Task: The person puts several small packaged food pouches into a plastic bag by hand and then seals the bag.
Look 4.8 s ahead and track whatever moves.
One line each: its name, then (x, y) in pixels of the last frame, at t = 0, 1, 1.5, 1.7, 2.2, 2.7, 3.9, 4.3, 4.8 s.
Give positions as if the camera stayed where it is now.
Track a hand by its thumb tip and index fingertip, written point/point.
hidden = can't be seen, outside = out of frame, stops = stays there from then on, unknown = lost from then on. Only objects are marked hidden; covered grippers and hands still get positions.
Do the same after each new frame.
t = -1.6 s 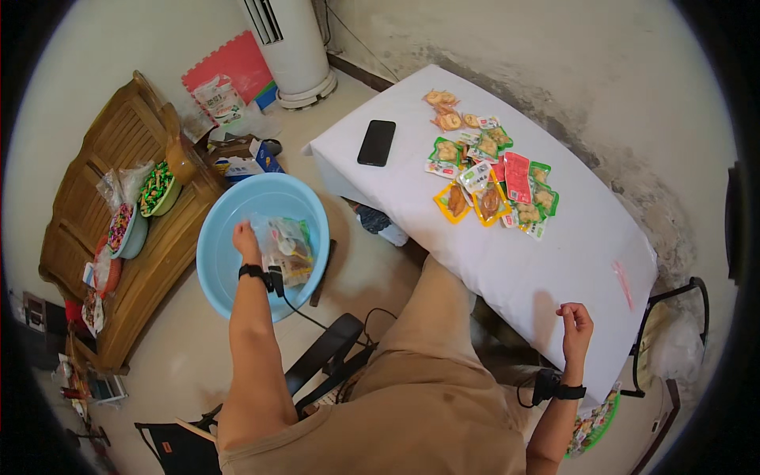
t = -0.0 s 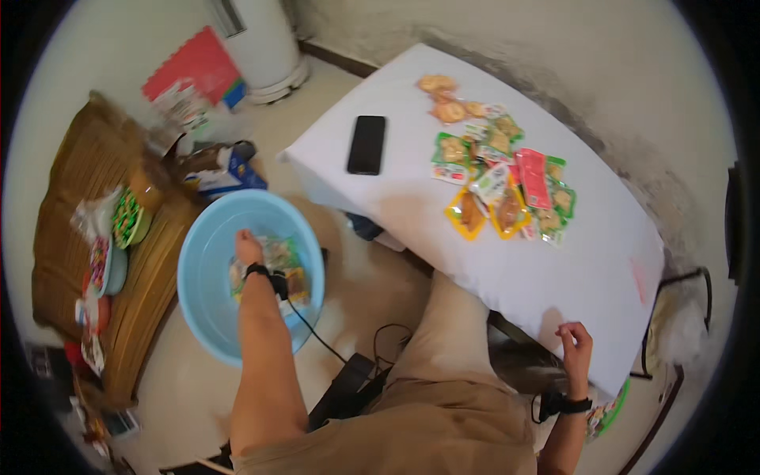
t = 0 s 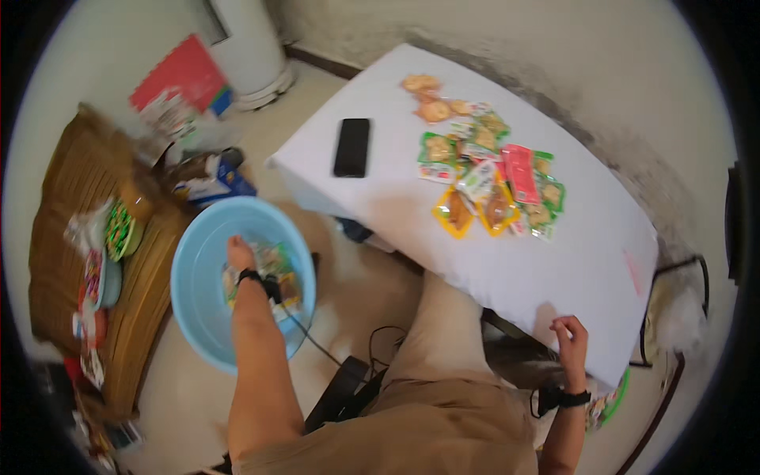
clear zip bag being packed: hidden (646, 251) (635, 249) (636, 249) (616, 256) (602, 278) (586, 281) stops
left hand: (238, 236)/(238, 237) (369, 158)/(371, 146) (549, 304)/(557, 298) (549, 303)/(556, 298) (555, 304)/(564, 294) (551, 313)/(564, 303) (545, 304)/(542, 301) (553, 308)/(555, 306) (542, 323)/(555, 317)
right hand: (558, 322)/(556, 325) (619, 300)/(623, 297) (621, 283)/(623, 281) (625, 281)/(626, 280) (595, 297)/(597, 298) (572, 312)/(574, 311) (556, 317)/(558, 316) (552, 318)/(553, 319) (552, 316)/(552, 315)

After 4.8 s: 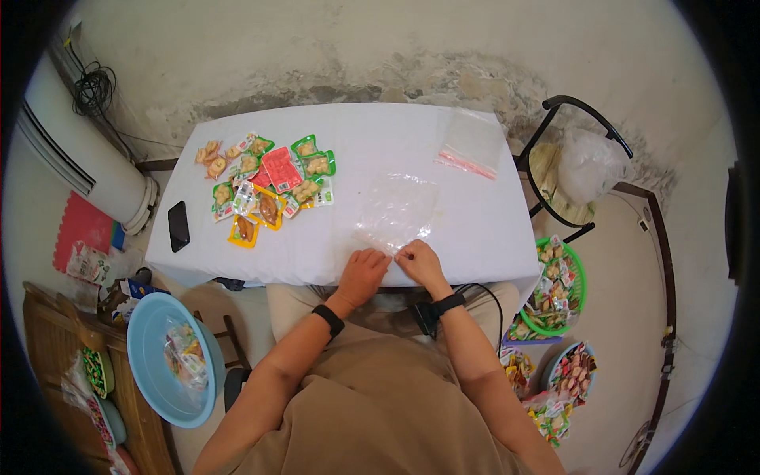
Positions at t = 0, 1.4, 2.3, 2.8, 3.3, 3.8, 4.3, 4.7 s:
clear zip bag being packed: (395, 215) (385, 220) (390, 216) (398, 216) (392, 214) (393, 215) (407, 208) (412, 207)
left hand: (383, 270)/(390, 258) (395, 280)/(400, 266) (409, 269)/(411, 238) (409, 258)/(406, 222) (417, 257)/(416, 233) (417, 267)/(421, 244) (394, 267)/(403, 250) (264, 203)/(252, 184)
right hand: (396, 258)/(399, 257) (400, 257)/(402, 255) (397, 261)/(401, 260) (407, 263)/(408, 258) (415, 253)/(418, 251) (421, 255)/(422, 252) (425, 245)/(426, 241) (425, 248)/(426, 244)

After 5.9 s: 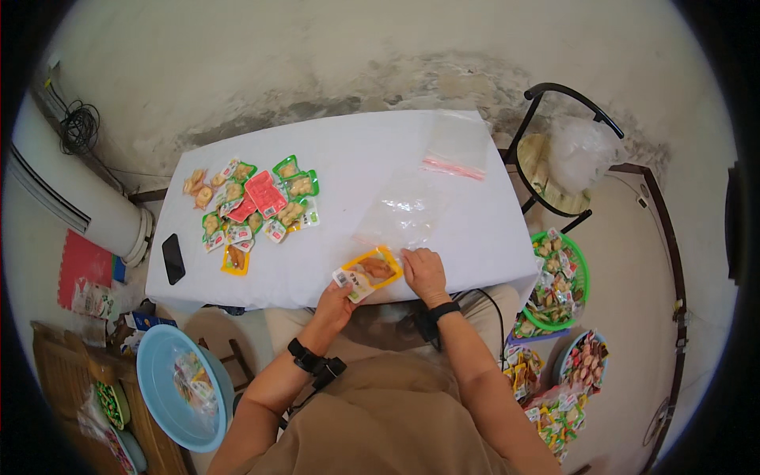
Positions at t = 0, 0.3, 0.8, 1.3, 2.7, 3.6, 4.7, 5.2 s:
clear zip bag being packed: (399, 216) (401, 213) (403, 216) (425, 215) (420, 220) stops
yellow food pouch: (368, 273) (374, 247) (410, 228) (436, 221) (443, 222) stops
red food pouch: (266, 194) (266, 194) (266, 194) (266, 194) (294, 194) (317, 264) (295, 255) (311, 257)
left hand: (352, 282)/(354, 268) (359, 260)/(360, 245) (390, 245)/(394, 235) (414, 238)/(421, 240) (277, 218)/(278, 214) (311, 280)/(295, 275) (292, 273)/(275, 271) (302, 271)/(301, 267)

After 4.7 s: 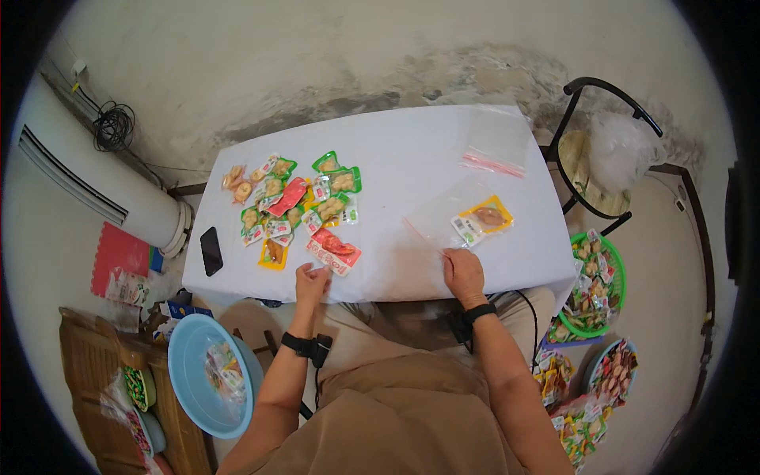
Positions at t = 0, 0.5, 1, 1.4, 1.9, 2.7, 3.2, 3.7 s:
red food pouch: (334, 251) (350, 253) (401, 269) (430, 230) (468, 213) (452, 204) (470, 205) (472, 204)
left hand: (330, 268)/(314, 266) (340, 266)/(340, 263) (376, 271)/(381, 265) (410, 239)/(413, 227) (442, 220)/(448, 211) (426, 218)/(431, 211) (443, 210)/(451, 214) (440, 221)/(445, 215)

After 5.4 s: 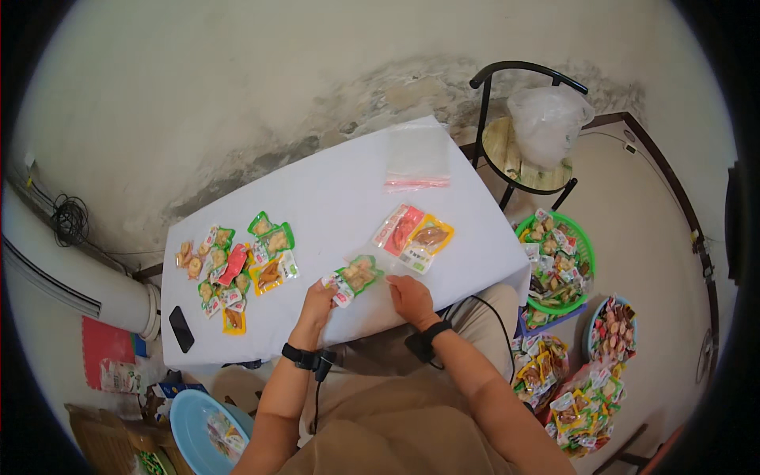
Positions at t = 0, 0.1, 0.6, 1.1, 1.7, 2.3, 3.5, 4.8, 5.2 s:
red food pouch: (399, 229) (399, 229) (411, 212) (400, 229) (387, 249) stops
green food pouch: (354, 279) (363, 275) (395, 236) (398, 225) stops
green food pouch: (275, 242) (275, 242) (275, 242) (275, 242) (275, 242) (275, 242) (275, 242) (343, 307) (383, 280)
yellow food pouch: (274, 273) (274, 273) (274, 273) (274, 273) (274, 273) (273, 272) (292, 272) stops
left hand: (340, 288)/(343, 277) (346, 283)/(352, 273) (381, 259)/(383, 249) (384, 237)/(389, 232) (365, 285)/(370, 276) (266, 284)/(251, 279) (241, 289)/(224, 279) (332, 325)/(336, 305) (368, 294)/(376, 275)

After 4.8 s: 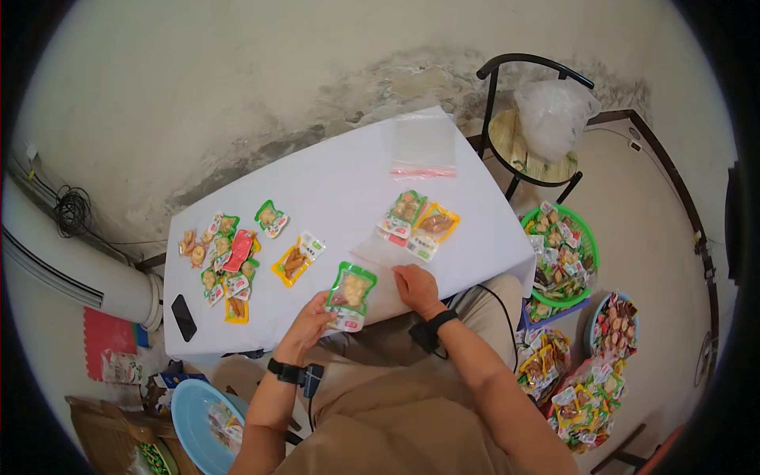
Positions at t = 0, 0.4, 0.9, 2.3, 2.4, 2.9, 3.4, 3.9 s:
yellow food pouch: (433, 228) (434, 231) (447, 224) (448, 233) stops
green food pouch: (349, 296) (389, 269) (426, 242) (432, 231) stops
left hand: (338, 315)/(341, 294) (374, 283)/(381, 264) (412, 264)/(409, 240) (236, 265)/(230, 263) (216, 262)/(206, 263) (211, 249)/(189, 249) (214, 265)/(201, 259) (203, 265)/(190, 264)

